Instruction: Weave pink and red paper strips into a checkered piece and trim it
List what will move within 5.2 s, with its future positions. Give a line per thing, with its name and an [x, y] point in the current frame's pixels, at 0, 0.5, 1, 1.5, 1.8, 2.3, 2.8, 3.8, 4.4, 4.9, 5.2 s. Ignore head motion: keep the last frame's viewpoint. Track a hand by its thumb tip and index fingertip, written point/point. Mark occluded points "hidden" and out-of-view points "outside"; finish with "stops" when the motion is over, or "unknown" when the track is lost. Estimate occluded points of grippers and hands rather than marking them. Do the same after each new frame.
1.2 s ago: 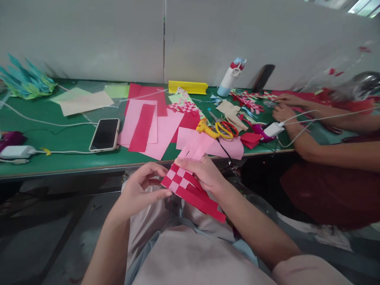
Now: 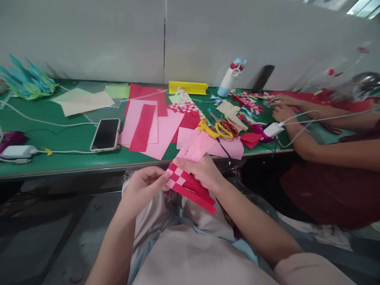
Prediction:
pink and red woven paper piece: [186, 176] [185, 177] [185, 179] [185, 181] [182, 176] [179, 172] [175, 170] [173, 173] [171, 174] [171, 173] [169, 171]
left hand: [170, 174]/[170, 179] [171, 170]/[167, 173] [174, 169]/[168, 173] [174, 168]/[170, 172] [174, 176]/[172, 178] [174, 176]/[171, 178] [174, 174]/[171, 173] [176, 175]/[176, 170] [175, 178]/[173, 177] [175, 178]/[174, 175] [173, 177]/[171, 174]
right hand: [175, 160]/[178, 160] [172, 167]/[175, 163] [172, 167]/[176, 164] [174, 162]/[177, 162] [176, 158]/[182, 161] [174, 164]/[174, 164] [174, 164]/[173, 165] [173, 162]/[175, 161] [171, 167]/[176, 162] [171, 164]/[175, 161] [170, 166]/[176, 167]

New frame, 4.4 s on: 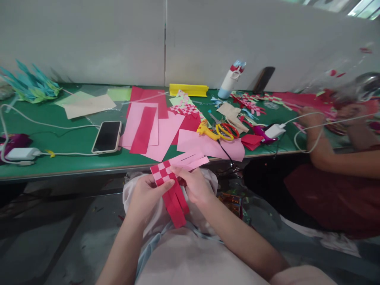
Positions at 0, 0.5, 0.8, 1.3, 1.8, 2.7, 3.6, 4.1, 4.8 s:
pink and red woven paper piece: [171, 176] [171, 175] [169, 173] [170, 173] [170, 172] [170, 168] [170, 167] [168, 167] [168, 170]
left hand: [175, 180]/[173, 179] [175, 180]/[174, 177] [172, 179]/[171, 176] [173, 179]/[171, 176] [170, 178]/[171, 174] [165, 176]/[169, 181] [163, 174]/[168, 174] [172, 175]/[173, 173] [168, 174]/[170, 173]
right hand: [171, 169]/[176, 164] [171, 166]/[175, 163] [170, 168]/[176, 169] [171, 166]/[181, 173] [172, 164]/[181, 171] [173, 163]/[179, 168] [173, 161]/[182, 166] stops

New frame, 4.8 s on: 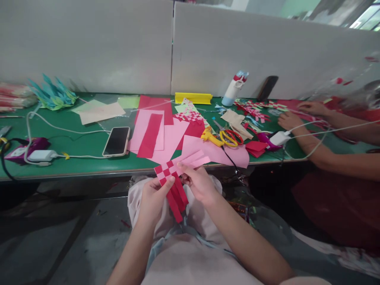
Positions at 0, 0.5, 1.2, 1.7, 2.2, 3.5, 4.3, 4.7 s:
pink and red woven paper piece: [173, 174] [174, 174] [176, 174] [162, 169] [172, 169] [180, 173] [164, 165] [172, 168]
left hand: [174, 178]/[175, 177] [173, 176]/[175, 175] [173, 175]/[174, 172] [159, 170]/[161, 173] [163, 177]/[171, 168] [163, 186]/[181, 171] [164, 165]/[164, 168] [172, 169]/[171, 168]
right hand: [179, 163]/[185, 171] [179, 162]/[185, 171] [180, 162]/[183, 168] [180, 185]/[181, 189] [172, 182]/[169, 175] [193, 190]/[190, 200] [185, 182]/[184, 189] [181, 170]/[181, 169]

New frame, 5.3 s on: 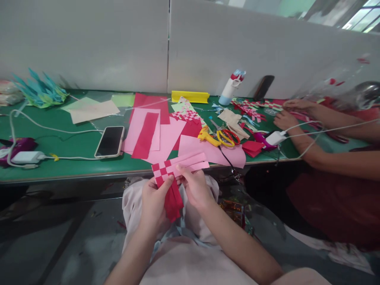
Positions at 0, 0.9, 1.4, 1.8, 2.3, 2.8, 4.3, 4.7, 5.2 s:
pink and red woven paper piece: [171, 173] [167, 174] [169, 174] [170, 171] [169, 172] [172, 173] [188, 162] [183, 152] [170, 145]
left hand: [174, 175]/[172, 175] [171, 175]/[169, 173] [176, 178]/[175, 177] [175, 178]/[176, 177] [176, 179]/[176, 178] [177, 179]/[177, 179] [178, 157]/[175, 161] [175, 155]/[172, 161] [159, 151]/[158, 150]
right hand: [177, 165]/[180, 170] [174, 168]/[177, 172] [177, 165]/[180, 173] [179, 164]/[184, 172] [177, 166]/[182, 174] [178, 166]/[182, 174] [184, 159]/[180, 159] [178, 153]/[186, 157] [167, 149]/[173, 150]

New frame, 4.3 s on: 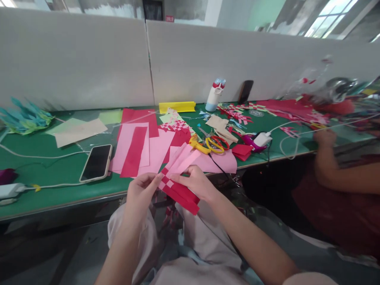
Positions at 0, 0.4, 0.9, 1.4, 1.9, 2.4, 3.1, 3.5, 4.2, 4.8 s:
pink and red woven paper piece: [175, 179] [171, 168] [159, 162] stops
left hand: [164, 175]/[162, 179] [163, 170]/[161, 176] [148, 167]/[147, 166] [155, 179]/[156, 171] [156, 180]/[157, 172] [157, 179]/[156, 172] [146, 170]/[155, 165] [148, 172]/[153, 168] [145, 182]/[151, 174] [154, 175]/[160, 168]
right hand: [170, 176]/[168, 175] [167, 168]/[175, 171] [156, 164]/[163, 164] [157, 155]/[162, 158] [164, 166]/[160, 166] [165, 166]/[160, 166] [166, 167]/[160, 166] [163, 169]/[160, 166] [162, 169]/[160, 166] [186, 157]/[183, 159]

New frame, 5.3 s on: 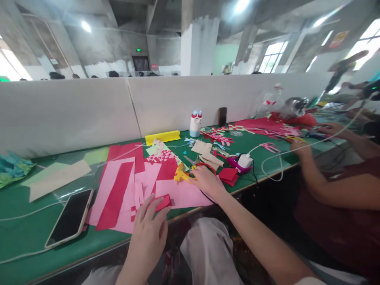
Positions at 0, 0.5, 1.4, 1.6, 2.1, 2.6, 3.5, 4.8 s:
yellow hot glue gun: [182, 174] [182, 174] [187, 197] [186, 194] [175, 184] [171, 185] [169, 184] [169, 195]
left hand: [160, 217]/[170, 208] [170, 217]/[180, 209] [145, 218]/[143, 214] [148, 215]/[146, 210] [130, 227]/[134, 225] [124, 236]/[134, 235] [136, 227]/[143, 217] [139, 213]/[140, 216]
right hand: [190, 178]/[193, 176] [185, 179]/[189, 174] [191, 199]/[187, 206] [191, 196]/[184, 202] [179, 188]/[171, 192] [176, 188]/[168, 193] [172, 187]/[165, 192] [172, 199]/[166, 206]

